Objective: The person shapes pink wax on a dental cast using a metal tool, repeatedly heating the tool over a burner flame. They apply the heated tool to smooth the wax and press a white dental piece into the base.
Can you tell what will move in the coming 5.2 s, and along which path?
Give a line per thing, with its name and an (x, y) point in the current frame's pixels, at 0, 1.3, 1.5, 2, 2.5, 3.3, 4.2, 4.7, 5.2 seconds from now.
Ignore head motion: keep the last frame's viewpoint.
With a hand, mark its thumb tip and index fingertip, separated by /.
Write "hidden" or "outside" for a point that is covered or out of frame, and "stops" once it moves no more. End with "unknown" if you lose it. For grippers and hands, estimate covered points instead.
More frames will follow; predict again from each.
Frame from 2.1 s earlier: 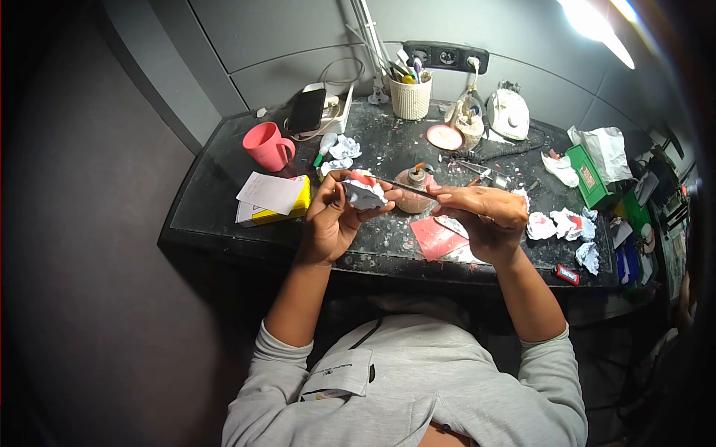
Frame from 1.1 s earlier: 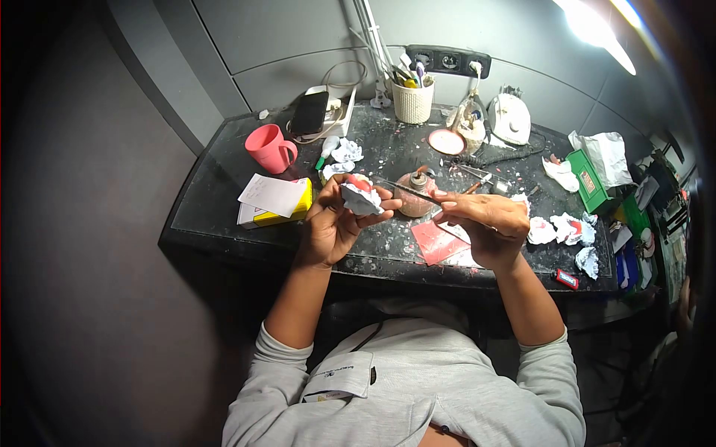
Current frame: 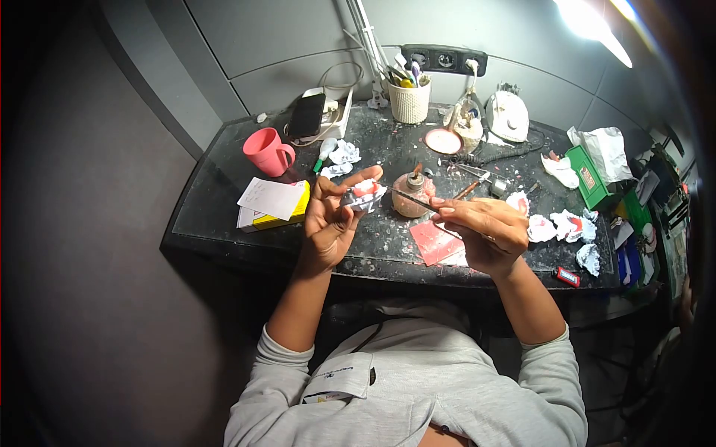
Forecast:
white dental cast with pink wax: (364, 196) (403, 152) (420, 149) (418, 157) (374, 189) (421, 269) (439, 290) (425, 281) (408, 254)
thin metal wax tool: (427, 206) (550, 162) (556, 163) (553, 162) (551, 162) (538, 156) (533, 158) stops
left hand: (351, 206)/(343, 186) (402, 150)/(401, 134) (419, 149)/(415, 130) (415, 155)/(417, 140) (356, 174)/(364, 170) (385, 248)/(384, 237) (421, 290)/(395, 265) (404, 267)/(373, 266) (392, 240)/(364, 235)
right hand: (449, 218)/(446, 206) (548, 167)/(555, 159) (554, 169)/(563, 160) (551, 169)/(561, 160) (551, 169)/(559, 157) (539, 158)/(543, 151) (536, 157)/(541, 153) stops

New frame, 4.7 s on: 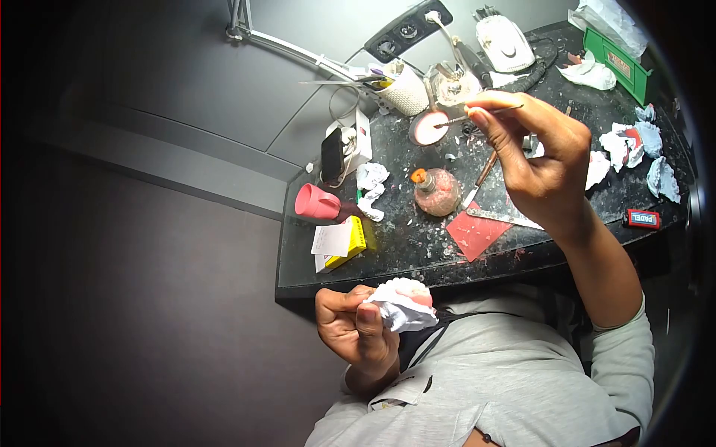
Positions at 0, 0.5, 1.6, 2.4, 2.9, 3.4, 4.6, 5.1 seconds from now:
white dental cast with pink wax: (403, 305) (392, 280) (390, 224) (394, 226) (397, 231) (399, 243) stops
thin metal wax tool: (474, 116) (473, 117) (460, 106) (453, 111) (441, 143) (418, 200) stops
left hand: (358, 305)/(352, 302) (358, 279)/(348, 276) (357, 214)/(374, 212) (365, 216)/(376, 210) (368, 216)/(382, 212) (383, 218)/(396, 219) stops
right hand: (485, 112)/(481, 101) (479, 112)/(477, 105) (471, 88)/(470, 89) (464, 94)/(463, 94) (448, 119)/(450, 121) (422, 177)/(423, 175) (418, 185)/(416, 183) (419, 181)/(418, 181)

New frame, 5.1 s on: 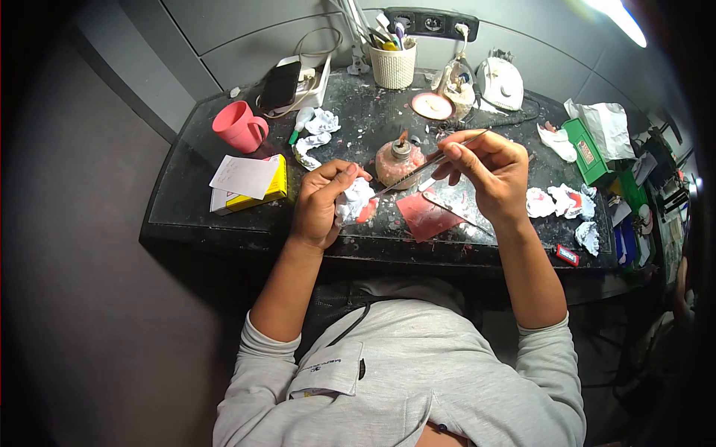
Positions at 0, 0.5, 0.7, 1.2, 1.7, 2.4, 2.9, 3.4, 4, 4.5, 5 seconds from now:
thin metal wax tool: (432, 162) (461, 129) (459, 128) (483, 111) (484, 112) (486, 112) (477, 122) (463, 130) (430, 161) stops
left hand: (349, 166)/(361, 173) (340, 165)/(354, 172) (335, 164)/(349, 173) (337, 160)/(353, 172) (335, 160)/(354, 172) (333, 159)/(351, 173) (336, 159)/(353, 169) (347, 162)/(361, 172) stops
right hand: (453, 144)/(444, 144) (480, 119)/(471, 121) (481, 115)/(472, 116) (508, 103)/(500, 103) (507, 104)/(499, 105) (506, 105)/(499, 104) (493, 110)/(483, 113) (480, 119)/(470, 121) (448, 143)/(440, 145) stops

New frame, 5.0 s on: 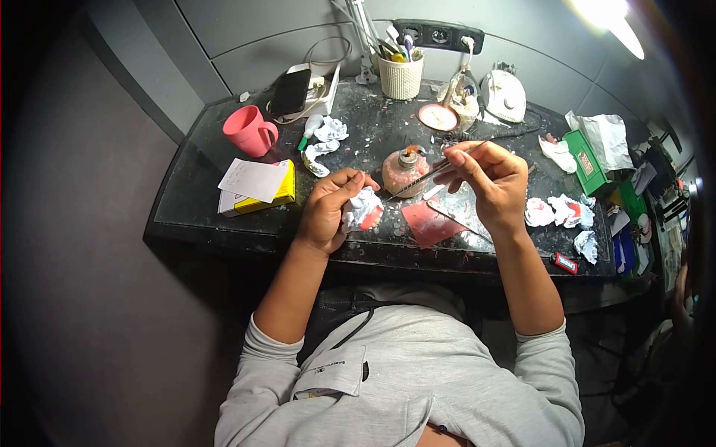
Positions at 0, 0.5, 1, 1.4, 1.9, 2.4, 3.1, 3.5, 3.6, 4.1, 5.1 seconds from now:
white dental cast with pink wax: (362, 210) (363, 210) (362, 209) (363, 209) (362, 208) (355, 177) (387, 129) (400, 137) (403, 138) (349, 159) (400, 129)
thin metal wax tool: (439, 169) (439, 169) (441, 169) (438, 171) (449, 167) (514, 133) (555, 141) (560, 143) (560, 143) (556, 143) (555, 140)
left hand: (358, 174)/(372, 183) (358, 174)/(371, 183) (357, 171)/(370, 183) (357, 169)/(371, 179) (357, 169)/(372, 180) (335, 163)/(344, 152) (382, 130)/(374, 113) (393, 139)/(399, 125) (395, 141)/(404, 128) (333, 144)/(340, 137) (392, 125)/(386, 108)
right hand: (456, 153)/(450, 156) (457, 152)/(450, 153) (457, 156)/(449, 159) (455, 157)/(447, 160) (468, 150)/(460, 154) (527, 124)/(518, 134) (564, 138)/(555, 138) (567, 140)/(559, 139) (567, 141)/(559, 139) (562, 139)/(554, 142) (561, 138)/(553, 141)

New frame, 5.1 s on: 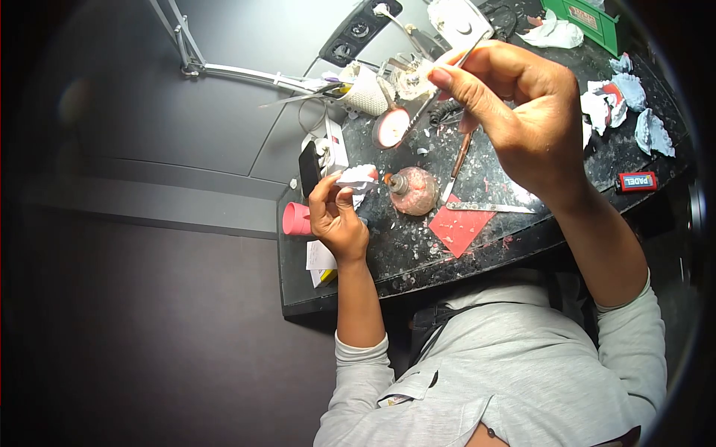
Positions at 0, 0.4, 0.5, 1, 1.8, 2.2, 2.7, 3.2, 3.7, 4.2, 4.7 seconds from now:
white dental cast with pink wax: (358, 178) (363, 179) (357, 188) (356, 225) (371, 329) (377, 303) (369, 299) (365, 312) (356, 282) (353, 270) (342, 278)
thin metal wax tool: (441, 85) (440, 87) (442, 84) (446, 85) (441, 88) (439, 91) (437, 97) stops
left hand: (346, 183)/(334, 172) (353, 185)/(342, 174) (343, 193)/(336, 181) (341, 238)/(339, 217) (336, 348)/(335, 295) (327, 311)/(334, 284) (323, 300)/(335, 282) (319, 301)/(347, 280) (332, 287)/(347, 257) (337, 282)/(353, 252) (336, 292)/(315, 266)
right hand: (442, 75)/(443, 85) (441, 74)/(444, 84) (442, 73)/(445, 85) (436, 79)/(442, 92) (432, 81)/(432, 86) (431, 83)/(433, 89) (428, 86)/(430, 93) (425, 89)/(427, 95) (424, 92)/(428, 99) (422, 91)/(427, 102) (422, 93)/(423, 97)

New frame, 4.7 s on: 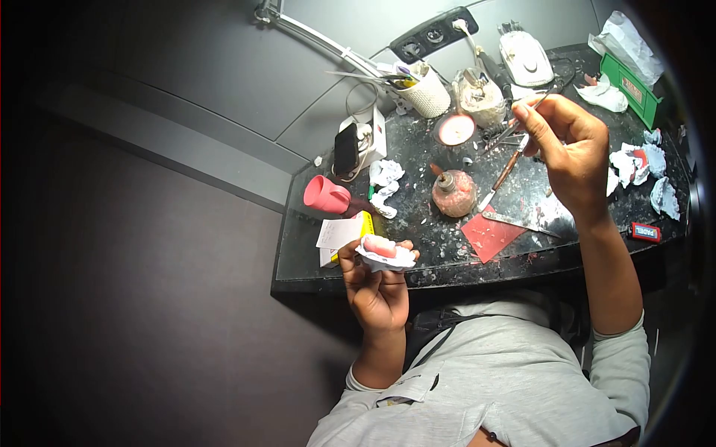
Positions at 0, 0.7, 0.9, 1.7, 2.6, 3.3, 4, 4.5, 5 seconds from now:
white dental cast with pink wax: (384, 254) (389, 229) (397, 208) (398, 223) (413, 240) (394, 239) (394, 292) (405, 303) (409, 307)
thin metal wax tool: (521, 118) (511, 128) (511, 124) (519, 148) (515, 190) stops
flat metal knife: (520, 225) (520, 225) (520, 225) (520, 225) (519, 223) (535, 205) (556, 260) (494, 318) (494, 316)
left hand: (375, 266)/(357, 236) (374, 239)/(364, 214) (381, 218)/(385, 198) (403, 228)/(394, 204) (438, 254)/(399, 223) (378, 243)/(407, 202) (344, 256)/(428, 276) (371, 271)/(441, 288) (358, 261)/(442, 297)
right hand: (520, 107)/(516, 110) (515, 107)/(517, 115) (512, 106)/(513, 113) (504, 148)/(519, 143) (551, 234)/(552, 232) (545, 236)/(544, 232) (509, 275)/(508, 265) (444, 319)/(436, 307) (441, 319)/(436, 309)

